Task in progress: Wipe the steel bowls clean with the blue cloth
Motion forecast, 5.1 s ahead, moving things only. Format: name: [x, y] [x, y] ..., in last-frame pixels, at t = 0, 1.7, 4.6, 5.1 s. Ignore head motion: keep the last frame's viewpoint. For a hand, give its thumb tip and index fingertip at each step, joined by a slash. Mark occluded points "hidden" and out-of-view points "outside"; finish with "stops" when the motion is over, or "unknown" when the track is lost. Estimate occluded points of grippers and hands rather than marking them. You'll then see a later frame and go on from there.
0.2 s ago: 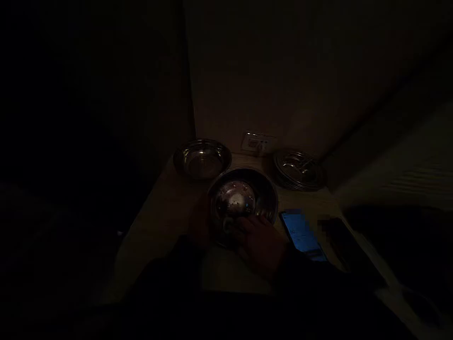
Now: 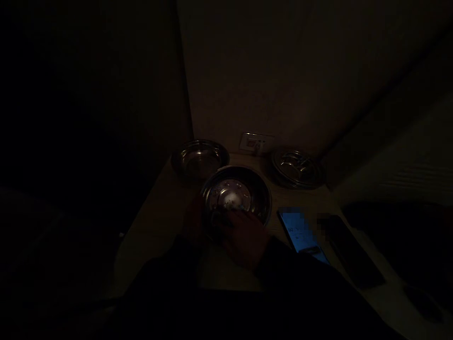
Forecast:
dark blue cloth: [219, 220] [214, 209] [245, 229] [225, 232]
right hand: [223, 238]/[217, 225] [210, 218]/[204, 206] [249, 238]/[238, 233] [225, 242]/[216, 229]

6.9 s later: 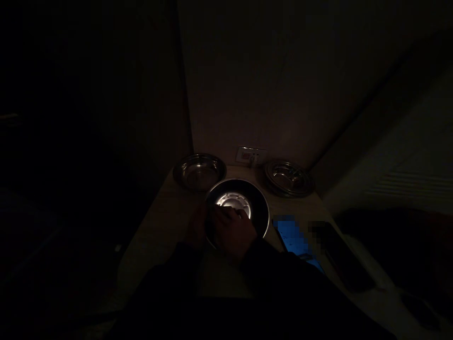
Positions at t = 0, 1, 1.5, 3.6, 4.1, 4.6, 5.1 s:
dark blue cloth: [214, 216] [221, 226] [244, 209] [236, 242] [222, 241] [219, 237] [233, 239]
right hand: [212, 230]/[208, 211] [226, 242]/[211, 234] [247, 220]/[242, 213] [242, 256]/[231, 246] [223, 249]/[215, 238] [219, 248]/[214, 233] [232, 251]/[226, 241]

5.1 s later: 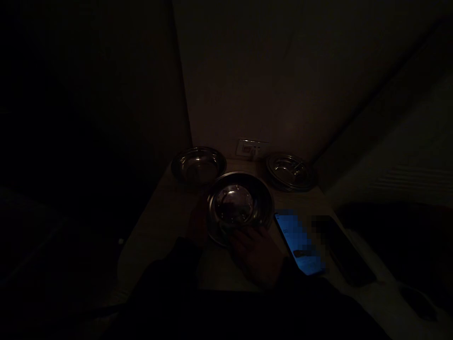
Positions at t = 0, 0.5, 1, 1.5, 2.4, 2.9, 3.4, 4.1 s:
dark blue cloth: [232, 233] [234, 232] [224, 225] [215, 215] [243, 227] [239, 229] [230, 230] [222, 220]
right hand: [232, 246]/[225, 236] [236, 250]/[230, 240] [218, 241]/[212, 228] [209, 234]/[206, 217] [245, 247]/[245, 241] [240, 249]/[240, 244] [234, 251]/[229, 240] [218, 239]/[214, 225]

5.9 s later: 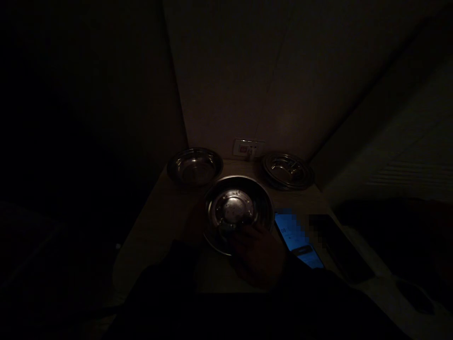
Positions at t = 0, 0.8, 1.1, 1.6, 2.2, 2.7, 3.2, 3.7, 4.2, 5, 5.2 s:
dark blue cloth: [231, 231] [217, 231] [224, 229] [211, 216] [220, 233] [231, 234] [223, 229] [225, 229] [223, 228] [218, 219] [233, 199]
right hand: [233, 262]/[226, 244] [213, 244]/[211, 229] [220, 251]/[219, 239] [205, 239]/[201, 213] [216, 252]/[209, 235] [235, 247]/[227, 243] [222, 243]/[216, 234] [225, 251]/[224, 236] [221, 250]/[219, 236] [223, 230]/[219, 218] [229, 217]/[227, 202]

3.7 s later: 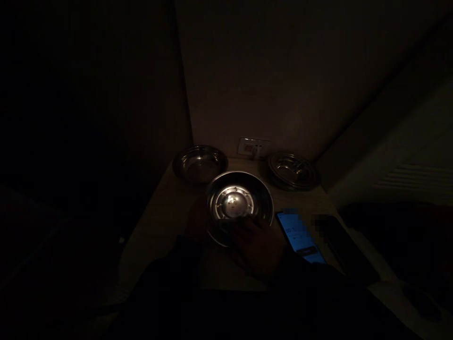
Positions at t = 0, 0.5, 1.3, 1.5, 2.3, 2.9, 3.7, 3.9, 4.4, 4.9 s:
dark blue cloth: [229, 227] [227, 226] [223, 217] [238, 197] [240, 196] [224, 201] [249, 220] [243, 224] [221, 218] [246, 227]
right hand: [229, 248]/[229, 234] [226, 248]/[223, 233] [228, 228]/[224, 216] [233, 215]/[232, 201] [232, 212]/[231, 197] [220, 219]/[218, 202] [248, 244]/[248, 236] [242, 254]/[239, 239] [211, 251]/[209, 217] [251, 246]/[241, 235]

